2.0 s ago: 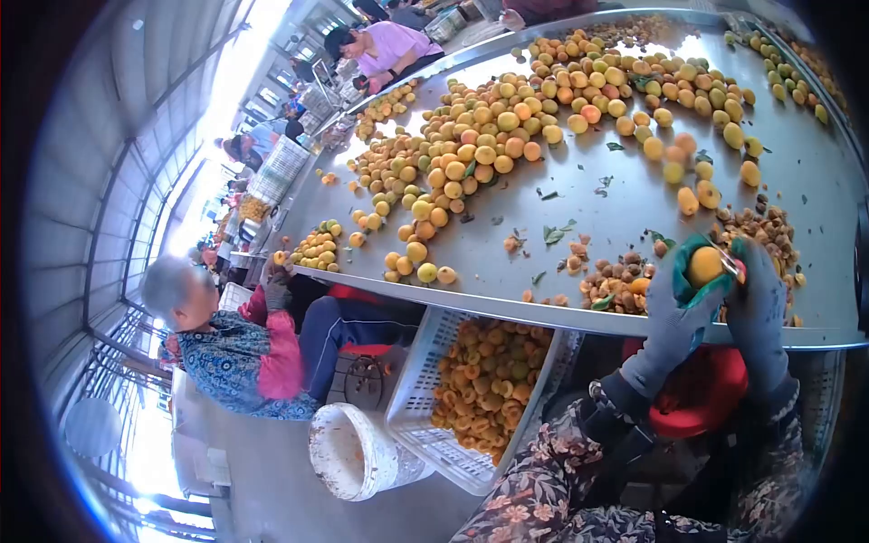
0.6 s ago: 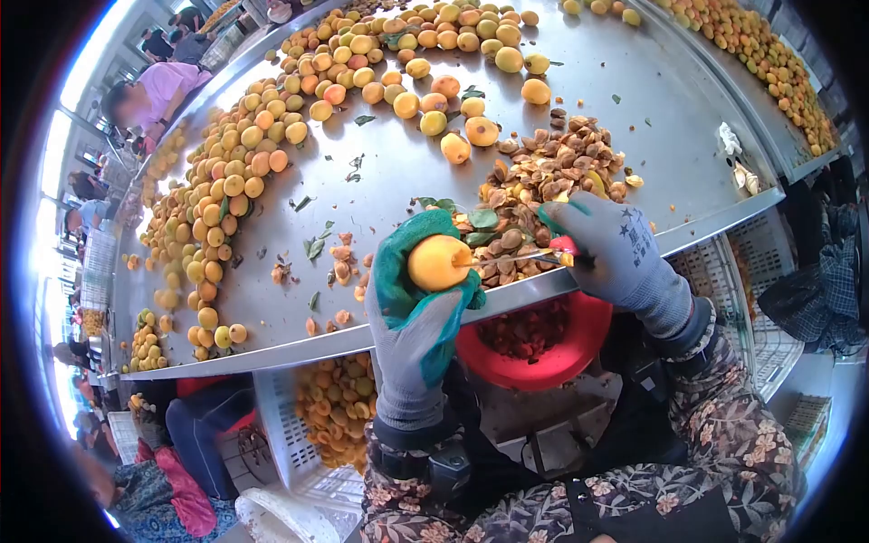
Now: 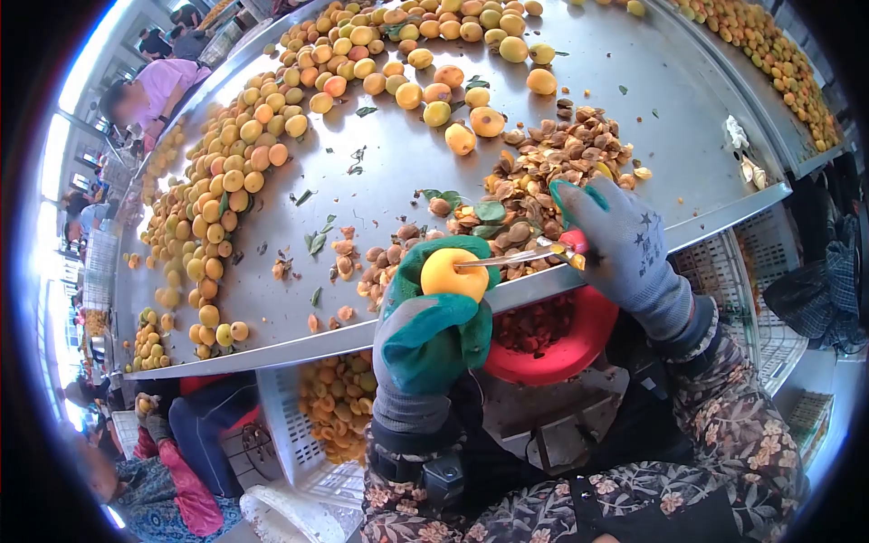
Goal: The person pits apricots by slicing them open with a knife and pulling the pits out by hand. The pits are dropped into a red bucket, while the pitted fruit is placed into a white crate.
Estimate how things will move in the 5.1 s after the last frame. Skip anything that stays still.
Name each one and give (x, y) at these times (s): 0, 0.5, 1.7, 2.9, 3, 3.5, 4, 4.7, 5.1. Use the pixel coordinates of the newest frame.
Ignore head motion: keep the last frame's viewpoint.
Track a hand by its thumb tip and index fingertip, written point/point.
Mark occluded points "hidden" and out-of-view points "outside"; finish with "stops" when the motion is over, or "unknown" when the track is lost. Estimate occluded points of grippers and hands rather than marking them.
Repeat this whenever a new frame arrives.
red-handled pitting knife: (546, 252) (562, 264) (561, 277) (546, 278) (542, 278) (537, 284) (563, 255) (545, 517) (540, 499)
yellow-orange apricot: (454, 276) (457, 287) (461, 296) (450, 287) (449, 286) (449, 292) (448, 276) outside outside
left hand: (455, 303)/(461, 249) (470, 320)/(467, 249) (483, 321)/(464, 258) (458, 325)/(454, 241) (456, 322)/(453, 242) (468, 329)/(454, 239) (461, 326)/(453, 243) outside outside/(468, 523)
right hand: (575, 234)/(563, 194) (574, 246)/(561, 213) (591, 274)/(584, 252) (577, 282)/(552, 254) (574, 283)/(547, 253) (551, 287)/(547, 266) (549, 258)/(535, 229) (525, 526)/(512, 504) (548, 501)/(550, 494)

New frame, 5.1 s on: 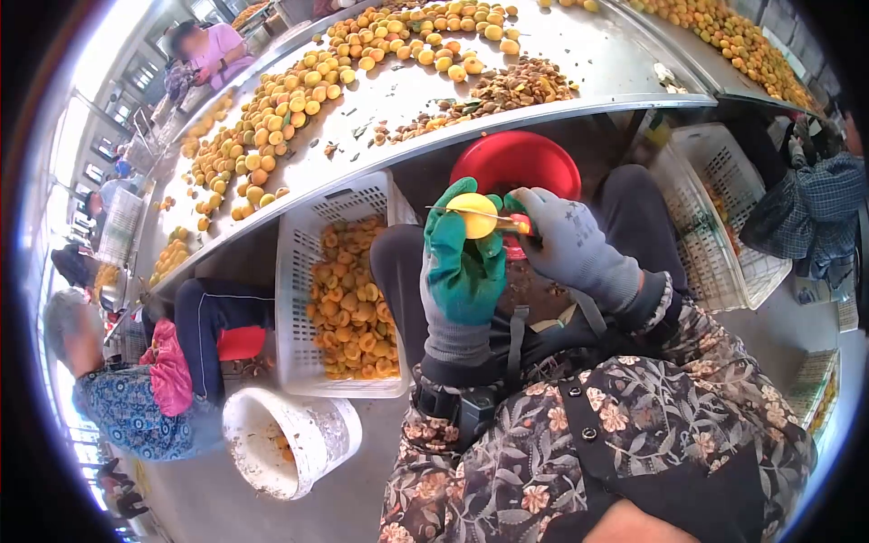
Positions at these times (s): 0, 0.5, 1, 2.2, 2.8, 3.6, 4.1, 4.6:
red-handled pitting knife: (511, 221) (496, 223) (487, 218) (510, 175) (610, 115) (578, 129) (574, 130) (539, 123)
yellow-orange apricot: (471, 214) (455, 214) (451, 199) (489, 191) (501, 228) (517, 237) (517, 239) (493, 181)
left hand: (454, 217)/(449, 186) (441, 211)/(469, 197) (420, 199)/(449, 186) (475, 178)/(494, 190) (469, 201)/(502, 192) (499, 206)/(516, 205) (498, 203)/(513, 204) (470, 149)/(490, 149)
right hand: (520, 233)/(515, 205) (509, 237)/(508, 213) (501, 232)/(503, 212) (503, 182)/(512, 167) (563, 112)/(540, 103) (529, 141)/(505, 138) (536, 136)/(514, 137) (519, 146)/(516, 127)

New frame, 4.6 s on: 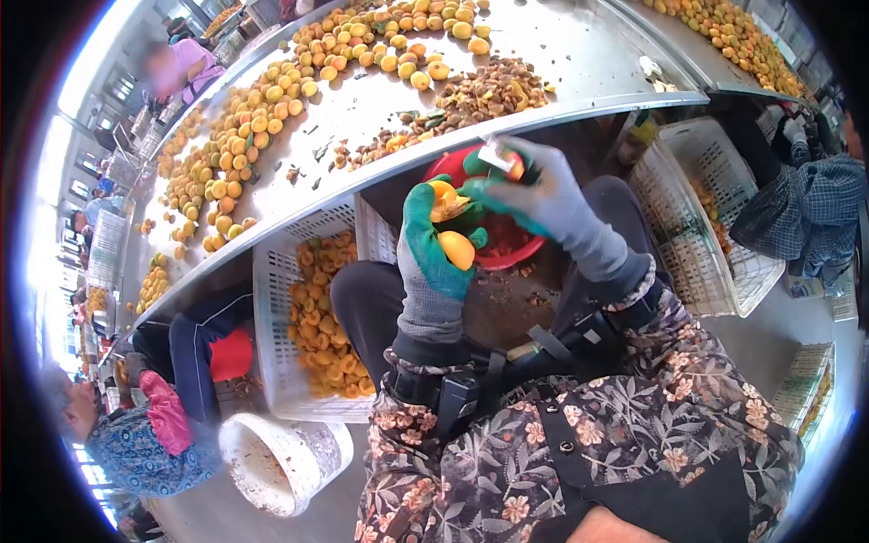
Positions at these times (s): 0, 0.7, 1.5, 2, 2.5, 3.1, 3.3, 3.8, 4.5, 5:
red-handled pitting knife: (501, 159) (489, 51) (407, 69) (436, 74) (441, 81) (441, 94) (442, 94) (434, 92) (457, 75) (449, 105)
yellow-orange apricot: (451, 227) (311, 219) hidden hidden hidden hidden hidden hidden hidden hidden
yellow-orange apricot: (420, 80) (420, 80) (402, 78) (383, 92) (417, 94) (413, 99) (414, 99) (413, 96) (398, 87) (389, 96)
left hand: (422, 195)/(448, 187) (284, 198)/(299, 185) (373, 99)/(359, 91) (398, 98)/(381, 76) (436, 99)/(417, 81) (435, 99)/(414, 86) (434, 100)/(414, 84) (427, 100)/(408, 80) (419, 88)/(401, 72) (404, 98)/(382, 73)
right hand: (475, 192)/(474, 164) (472, 62)/(468, 63) (401, 83)/(413, 80) (416, 89)/(414, 75) (450, 90)/(442, 63) (437, 112)/(435, 81) (437, 115)/(435, 81) (432, 106)/(429, 81) (457, 78)/(451, 60) (447, 108)/(447, 98)

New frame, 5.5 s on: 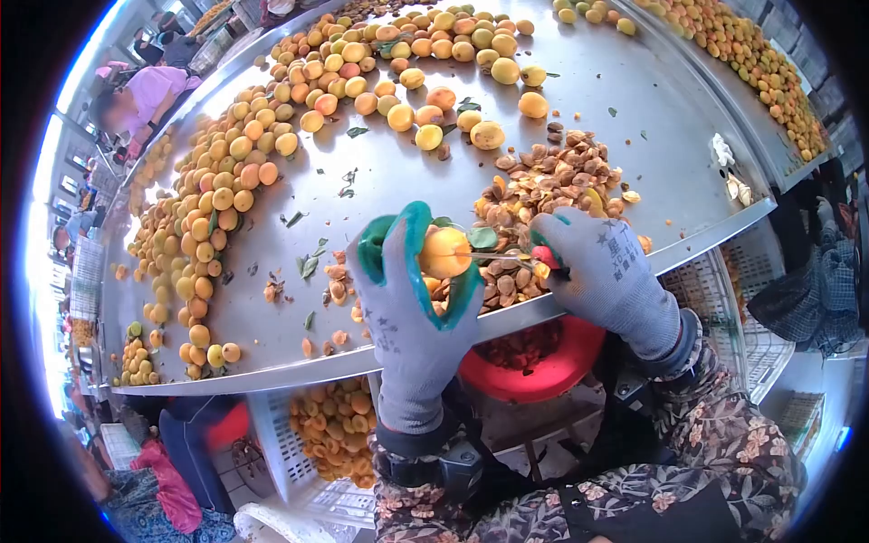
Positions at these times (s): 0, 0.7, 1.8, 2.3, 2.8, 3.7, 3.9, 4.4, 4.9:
red-handled pitting knife: (532, 258) (517, 279) (513, 258) (585, 208) (541, 225) (501, 251) (673, 189) (699, 218) (659, 165)
yellow-orange apricot: (444, 252) (455, 278) (460, 241) (549, 257) (521, 252) (470, 245) (492, 257) (544, 274) (522, 279)
left hand: (455, 273)/(422, 210) (480, 299)/(456, 236) (437, 247)/(486, 215) (523, 239)/(542, 246) (530, 241)/(505, 215) (452, 237)/(483, 216) (441, 225)/(488, 209) (512, 235)/(548, 222) (492, 238)/(526, 237)
right hand: (551, 267)/(549, 245) (534, 285)/(528, 257) (528, 259)/(521, 215) (568, 227)/(577, 199) (532, 228)/(542, 208) (503, 267)/(507, 221) (621, 177)/(585, 137) (595, 226)/(627, 180) (600, 165)/(579, 123)

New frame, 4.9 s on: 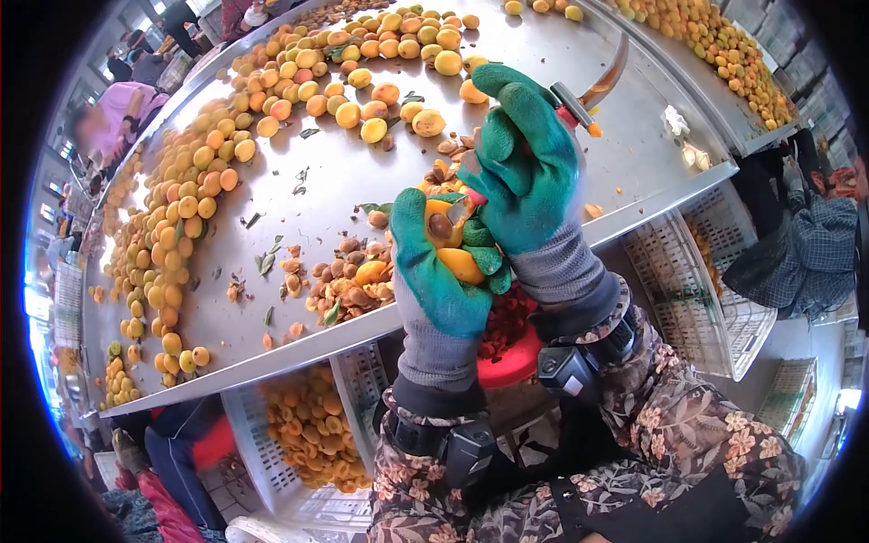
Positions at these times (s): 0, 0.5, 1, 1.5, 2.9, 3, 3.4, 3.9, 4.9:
red-handled pitting knife: (573, 110) (555, 107) (577, 100) (532, 111) (437, 159) (456, 204) (508, 208) (490, 248) (490, 244)
blemished yellow-orange apricot: (428, 122) (428, 122) (428, 122) (428, 122) (412, 187) (426, 240) (425, 218) (422, 228) (449, 255)
left hand: (415, 203)/(454, 203) (423, 205)/(443, 190) (393, 194)/(440, 203) (427, 203)/(447, 202) (305, 359)/(228, 316) (399, 311)/(336, 224) (460, 241)/(438, 183) (461, 249)/(414, 181) (474, 287)/(436, 225)
right hand: (509, 117)/(487, 83) (504, 101)/(470, 76) (486, 130)/(480, 75) (493, 101)/(463, 98) (422, 213)/(408, 164) (441, 258)/(418, 209) (496, 236)/(477, 194) (490, 266)/(477, 224) (473, 267)/(453, 214)

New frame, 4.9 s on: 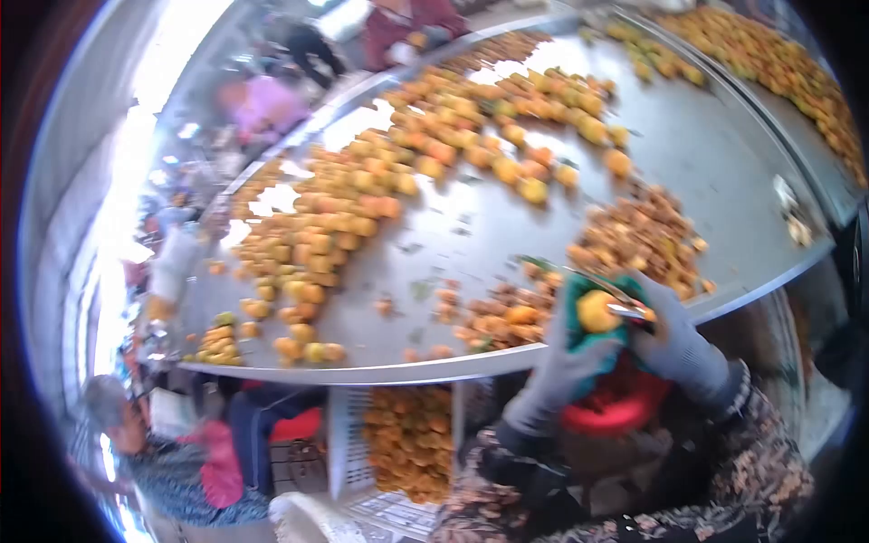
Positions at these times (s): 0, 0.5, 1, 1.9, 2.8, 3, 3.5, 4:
red-handled pitting knife: (630, 307) (637, 271) (618, 313) (616, 315) (616, 304) (614, 303) (612, 295) (598, 270)
blemished yellow-orange apricot: (597, 311) (576, 294) (552, 305) (553, 311) (575, 295) (566, 296) (573, 280) (554, 270)
left hand: (613, 339)/(591, 286) (596, 295)/(567, 269) (576, 324)/(561, 277) (558, 322)/(544, 268) (595, 327)/(597, 288) (587, 317)/(572, 271) (590, 299)/(573, 261) (561, 283)/(556, 247)
right hand: (615, 323)/(606, 280) (633, 283)/(630, 248) (610, 328)/(609, 301) (627, 322)/(620, 298) (604, 320)/(596, 283) (606, 316)/(598, 276) (606, 292)/(612, 289) (607, 303)/(604, 249)

